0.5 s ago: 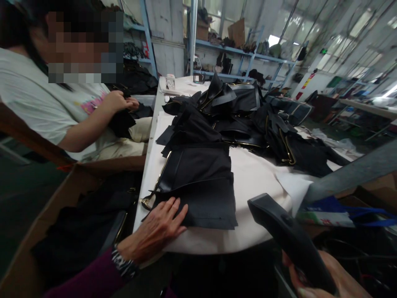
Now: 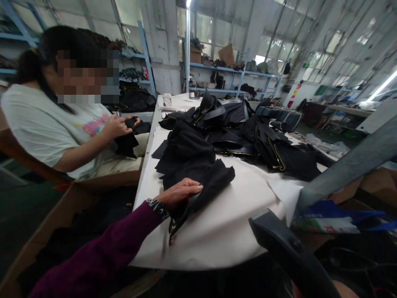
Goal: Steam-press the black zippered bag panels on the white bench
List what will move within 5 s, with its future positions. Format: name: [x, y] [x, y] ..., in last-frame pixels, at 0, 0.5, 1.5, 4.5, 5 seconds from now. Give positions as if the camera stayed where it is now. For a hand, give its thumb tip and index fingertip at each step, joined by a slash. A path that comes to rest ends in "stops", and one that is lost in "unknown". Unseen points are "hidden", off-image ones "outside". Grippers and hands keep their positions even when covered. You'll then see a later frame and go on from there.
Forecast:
black zippered bag panel: [186, 145] [186, 145] [186, 145] [190, 151] [192, 188]
left hand: [205, 188]/[196, 197] [202, 186]/[200, 188] [202, 189]/[198, 191] [175, 168]/[181, 169] [194, 178]/[193, 189]

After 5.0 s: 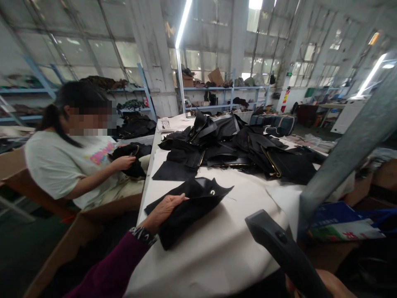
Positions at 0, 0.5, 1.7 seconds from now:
black handheld steamer nozzle: hidden [238, 257] [283, 233]
black zippered bag panel: [188, 207] [180, 215] [192, 209]
left hand: [188, 197]/[189, 208] [197, 208]/[202, 215] [226, 210]/[228, 202]

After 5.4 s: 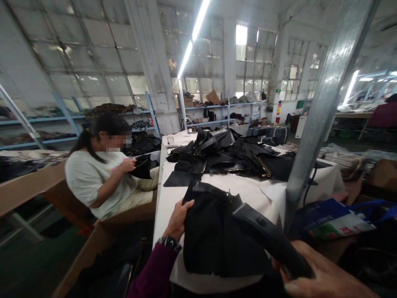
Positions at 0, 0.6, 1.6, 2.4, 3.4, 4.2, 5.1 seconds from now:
black handheld steamer nozzle: hidden [216, 211] [292, 224] [258, 239] [251, 214] [222, 212] [210, 209]
black zippered bag panel: [220, 232] [213, 254] [180, 185] [189, 227] [191, 224] [185, 230] [184, 232]
left hand: [197, 201]/[196, 197] [201, 216]/[202, 203] [206, 182]/[215, 172] [199, 245]/[200, 231] [204, 215]/[203, 214] [211, 234]/[212, 231] [211, 236]/[212, 234]

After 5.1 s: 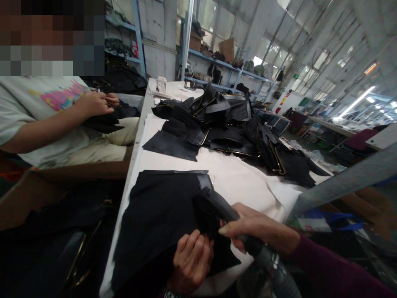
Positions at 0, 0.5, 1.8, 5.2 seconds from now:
black handheld steamer nozzle: [220, 214] [248, 210] [245, 241] hidden
right hand: [221, 229]/[223, 229] [257, 240]/[255, 233] [259, 285]/[254, 264] unknown

